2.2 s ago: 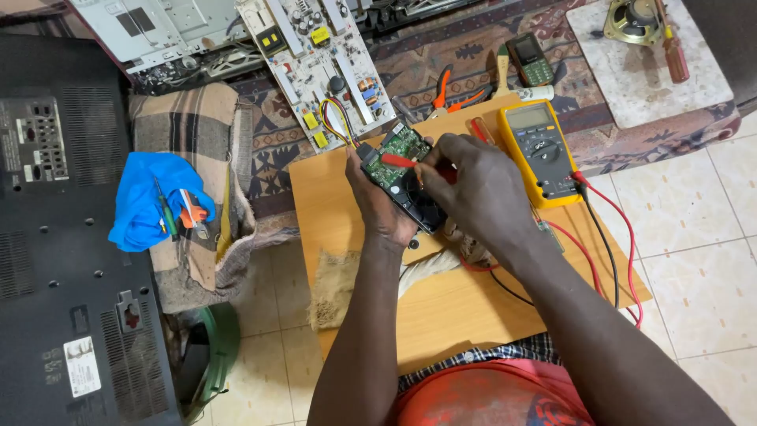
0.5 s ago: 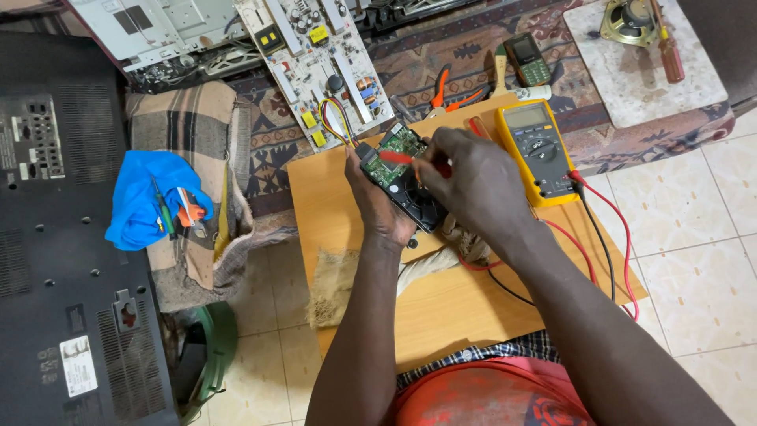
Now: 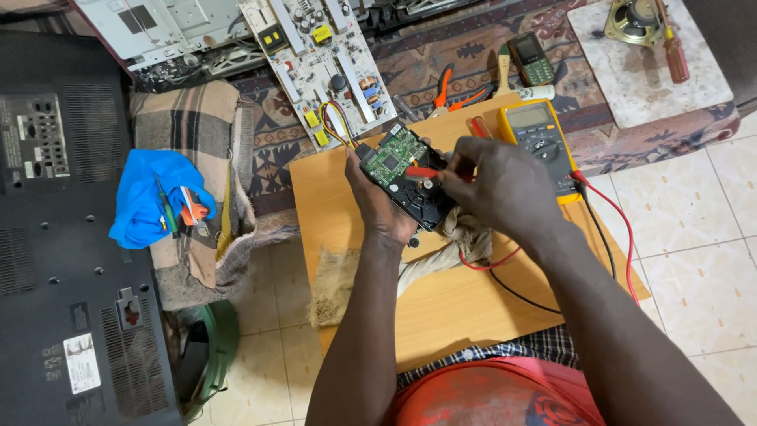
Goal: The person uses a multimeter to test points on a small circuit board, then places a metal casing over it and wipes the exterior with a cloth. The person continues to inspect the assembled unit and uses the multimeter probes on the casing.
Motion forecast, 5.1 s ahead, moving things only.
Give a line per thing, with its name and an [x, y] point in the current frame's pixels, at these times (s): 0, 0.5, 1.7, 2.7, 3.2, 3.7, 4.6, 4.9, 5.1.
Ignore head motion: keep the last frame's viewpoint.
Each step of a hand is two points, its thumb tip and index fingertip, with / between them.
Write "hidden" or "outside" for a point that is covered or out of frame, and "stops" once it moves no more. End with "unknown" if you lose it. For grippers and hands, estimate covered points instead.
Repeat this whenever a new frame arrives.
red toothbrush: [442, 175] [429, 177] [440, 155] [445, 135] [454, 161] [445, 157] [462, 175] [462, 161] [447, 179]
left hand: [348, 143]/[397, 135] [343, 149]/[382, 147] [348, 149]/[389, 140] [353, 155]/[391, 142] [355, 147]/[397, 137] [351, 152]/[388, 141] [350, 152]/[383, 143] [352, 163]/[375, 154] [350, 155]/[393, 143]
right hand: [441, 178]/[460, 177] [430, 183]/[442, 182] [445, 165]/[446, 158] [449, 141]/[451, 135] [460, 172]/[457, 162] [445, 164]/[446, 154] [461, 186]/[462, 175] [466, 171]/[465, 161] [455, 186]/[451, 179]

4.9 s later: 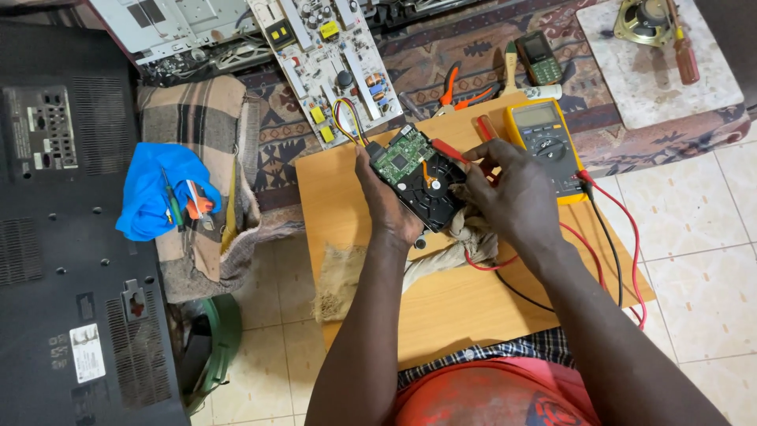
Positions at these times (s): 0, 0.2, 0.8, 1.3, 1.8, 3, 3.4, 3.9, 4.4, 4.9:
red toothbrush: [465, 161] [450, 179] [488, 161] [487, 162] [487, 162] [487, 162] [488, 162] [489, 159] [447, 156] [444, 157]
left hand: [355, 162]/[379, 153] [353, 153]/[396, 142] [348, 131]/[369, 127] [353, 150]/[372, 141] [353, 152]/[376, 141] [352, 156]/[375, 141] [354, 155]/[374, 142] [354, 154]/[372, 142] [356, 157]/[377, 142] [356, 155]/[388, 142]
right hand: [469, 171]/[468, 161] [458, 186]/[454, 179] [494, 167]/[493, 164] [492, 168]/[489, 170] [494, 168]/[488, 170] [492, 169]/[486, 173] [494, 168]/[487, 172] [492, 167]/[488, 167] [450, 163]/[450, 152] [445, 161]/[440, 141]

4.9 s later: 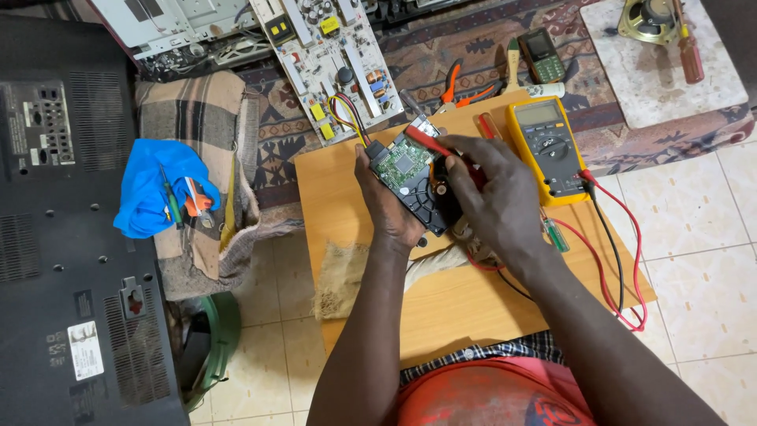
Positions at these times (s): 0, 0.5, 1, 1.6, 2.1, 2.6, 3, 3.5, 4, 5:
hard drive with green circuit board: [415, 178] [415, 176] [413, 172] [418, 175] [415, 178] [417, 178] [418, 178] [410, 178] [389, 175] [408, 178]
red toothbrush: [450, 154] [440, 152] [427, 182] [451, 194] [461, 172] [509, 166] [512, 174] [524, 193] stops
dirty beige cloth: [453, 256] [453, 256] [453, 256] [453, 256] [453, 256] [453, 256] [453, 256] [453, 256] [453, 256] [466, 244]
left hand: [359, 151]/[391, 139] [353, 152]/[390, 140] [357, 149]/[403, 141] [356, 149]/[396, 141] [356, 155]/[393, 147] [340, 158]/[387, 145] [339, 153]/[394, 137] [337, 157]/[382, 139] [313, 162]/[368, 131] [346, 148]/[398, 136]
right hand: [450, 158]/[445, 138] [446, 160]/[435, 142] [436, 188]/[426, 174] [456, 205]/[447, 193] [468, 189]/[458, 177] [505, 173]/[507, 155] [500, 170]/[510, 157] [476, 167]/[474, 154] [451, 188]/[449, 185] [477, 197]/[474, 190]

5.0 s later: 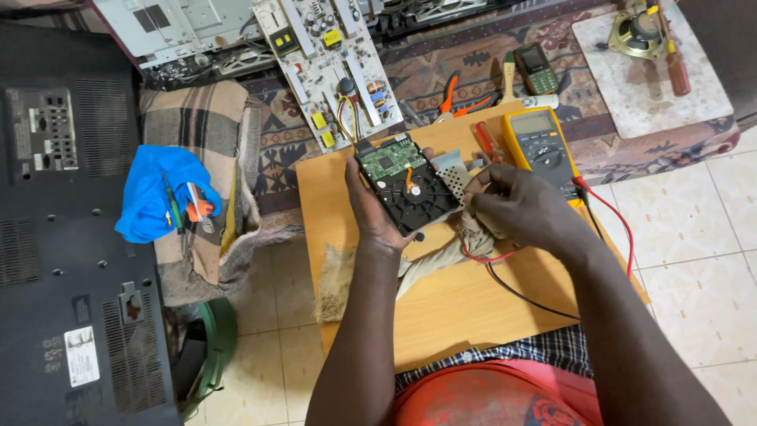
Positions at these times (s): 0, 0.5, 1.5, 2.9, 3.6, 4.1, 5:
hard drive with green circuit board: [408, 183] [410, 183] [409, 173] [406, 180] [405, 180] [402, 178] [387, 182]
dirty beige cloth: [467, 240] [483, 222] [454, 235] [469, 222] [457, 217] [445, 236] [456, 243]
left hand: [348, 154]/[399, 144] [358, 149]/[406, 144] [348, 140]/[400, 164] [340, 158]/[397, 145] [345, 169]/[384, 150] [343, 174]/[361, 161] [324, 169]/[375, 145]
right hand: [475, 202]/[472, 195] [467, 164]/[469, 150] [423, 202]/[422, 195] [463, 185]/[477, 179] [460, 183]/[464, 183] [424, 220]/[428, 217] [461, 174]/[464, 175]

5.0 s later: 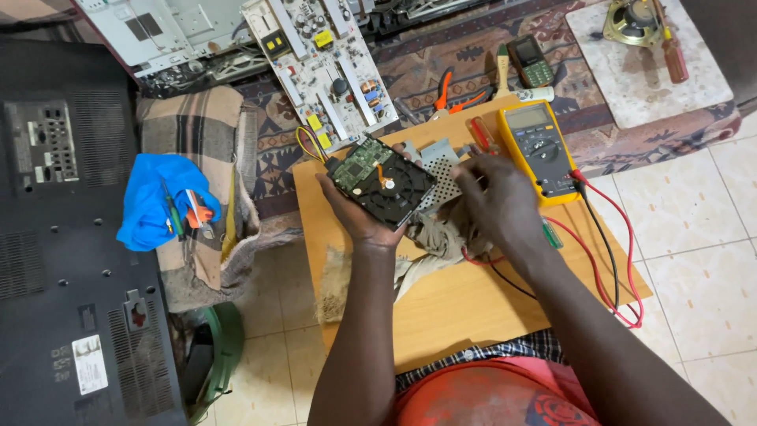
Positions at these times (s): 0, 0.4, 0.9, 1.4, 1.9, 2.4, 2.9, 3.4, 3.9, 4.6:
perforated metal casing: [440, 176] [438, 174] [425, 166] [454, 147] [475, 154] [470, 150] [455, 147] [410, 162] [390, 167] [398, 165]
left hand: [319, 172]/[369, 146] [315, 172]/[387, 141] [311, 173]/[385, 142] [313, 173]/[380, 146] [319, 173]/[376, 142] [328, 168]/[379, 143] [329, 169]/[384, 143] [330, 169]/[390, 145] [333, 169]/[407, 145] [328, 166]/[383, 142]
right hand: [456, 172]/[459, 173] [453, 169]/[460, 164] [442, 167]/[446, 146] [494, 133]/[491, 122] [531, 124]/[518, 126] [506, 116]/[475, 118] [502, 127]/[458, 123] [432, 158]/[453, 111] [439, 145]/[448, 116] [461, 145]/[443, 148]

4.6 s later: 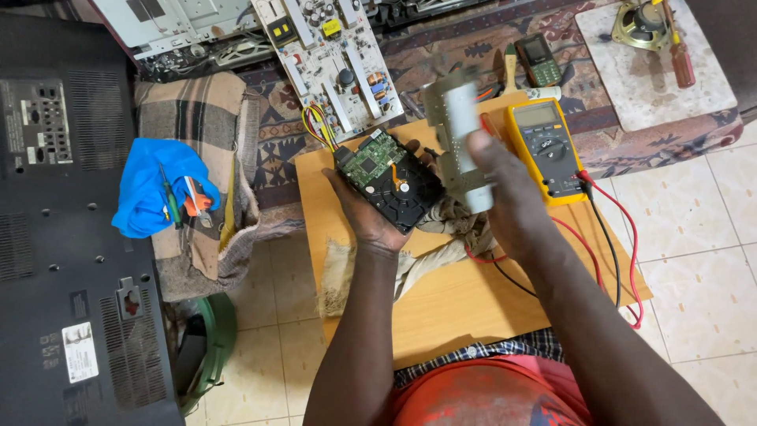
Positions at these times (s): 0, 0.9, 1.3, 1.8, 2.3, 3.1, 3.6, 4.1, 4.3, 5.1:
dirty beige cloth: [457, 243] [457, 243] [457, 243] [457, 243] [457, 243] [457, 243] [457, 243] [457, 243] [457, 243] [442, 219]
perforated metal casing: [458, 140] [390, 170] [390, 173] [387, 175] [383, 174] [383, 176] [382, 175] [384, 174] [386, 169] [389, 164]
left hand: [334, 157]/[390, 135] [338, 160]/[382, 138] [343, 155]/[383, 135] [341, 155]/[378, 137] [340, 165]/[376, 151] [334, 180]/[365, 155] [340, 176]/[370, 155] [319, 181]/[367, 150] [323, 176]/[361, 151] [382, 185]/[380, 171]
right hand: [474, 139]/[453, 142] [369, 205]/[414, 146] [377, 193]/[411, 151] [413, 184]/[423, 161] [404, 230]/[408, 167] [409, 229]/[411, 168] [408, 229]/[409, 168] [408, 232]/[410, 168] [409, 232]/[413, 165] [459, 190]/[462, 188]

